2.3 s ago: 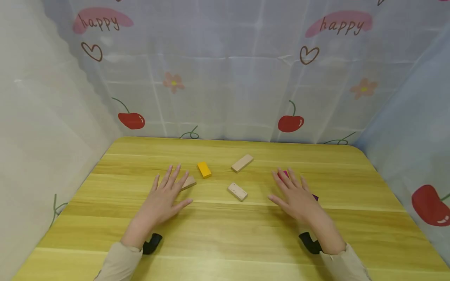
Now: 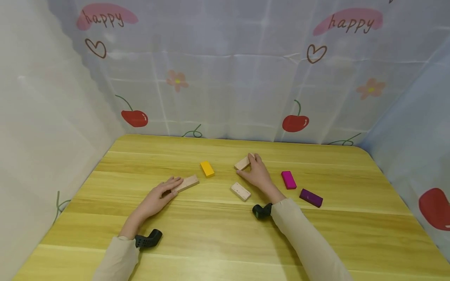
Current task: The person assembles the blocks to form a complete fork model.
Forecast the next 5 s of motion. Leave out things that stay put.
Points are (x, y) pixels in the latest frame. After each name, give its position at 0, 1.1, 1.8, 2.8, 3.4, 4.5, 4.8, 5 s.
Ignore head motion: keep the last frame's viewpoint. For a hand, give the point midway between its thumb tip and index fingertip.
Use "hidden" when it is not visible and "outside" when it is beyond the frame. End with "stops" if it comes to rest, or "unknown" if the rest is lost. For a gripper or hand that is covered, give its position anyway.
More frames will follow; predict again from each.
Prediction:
long plain wooden block: (244, 162) (240, 167) (237, 205) (237, 211) (235, 214) (233, 205) stops
right hand: (245, 162) (243, 167) (237, 206) (237, 211) stops

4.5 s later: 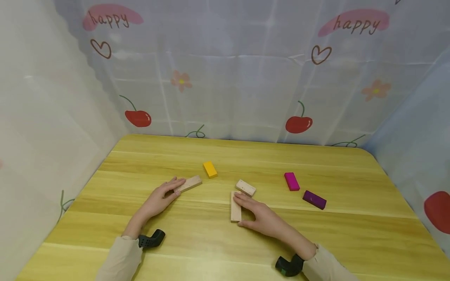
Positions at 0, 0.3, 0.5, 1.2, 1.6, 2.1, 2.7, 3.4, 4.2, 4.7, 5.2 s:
long plain wooden block: (188, 183) (188, 183) (188, 184) (202, 182) (220, 182) (221, 184) (221, 185) (225, 185) (234, 187) stops
short speckled wooden block: (246, 187) (246, 187) (246, 187) (246, 187) (246, 187) (246, 187) (246, 187) (252, 189) (260, 190) stops
left hand: (185, 186) (184, 186) (184, 187) (196, 183) (215, 182) (216, 184) (215, 185) (218, 184) (226, 186) stops

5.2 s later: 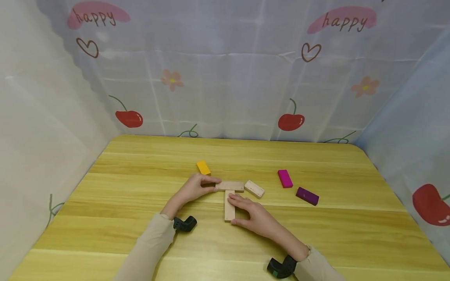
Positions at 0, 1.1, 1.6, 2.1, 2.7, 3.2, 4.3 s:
short speckled wooden block: (255, 189) (255, 189) (255, 189) (255, 189) (255, 189) (254, 191) (236, 231)
left hand: (221, 185) (232, 190) stops

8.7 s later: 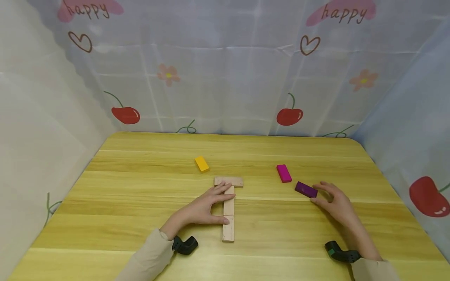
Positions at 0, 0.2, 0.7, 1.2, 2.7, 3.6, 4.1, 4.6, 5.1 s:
purple block: (307, 190) (307, 190) (311, 184) (299, 182) (245, 170) stops
right hand: (315, 192) (315, 192) (319, 185) (306, 178) (253, 163) (252, 164) (250, 164) (253, 162) (286, 158)

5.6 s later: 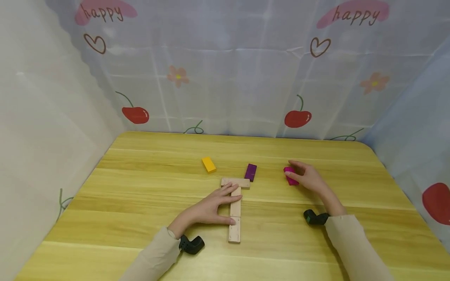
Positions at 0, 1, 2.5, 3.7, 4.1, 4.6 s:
magenta block: (291, 176) (291, 176) (237, 164) (235, 167) stops
right hand: (289, 167) (289, 175) (236, 162) stops

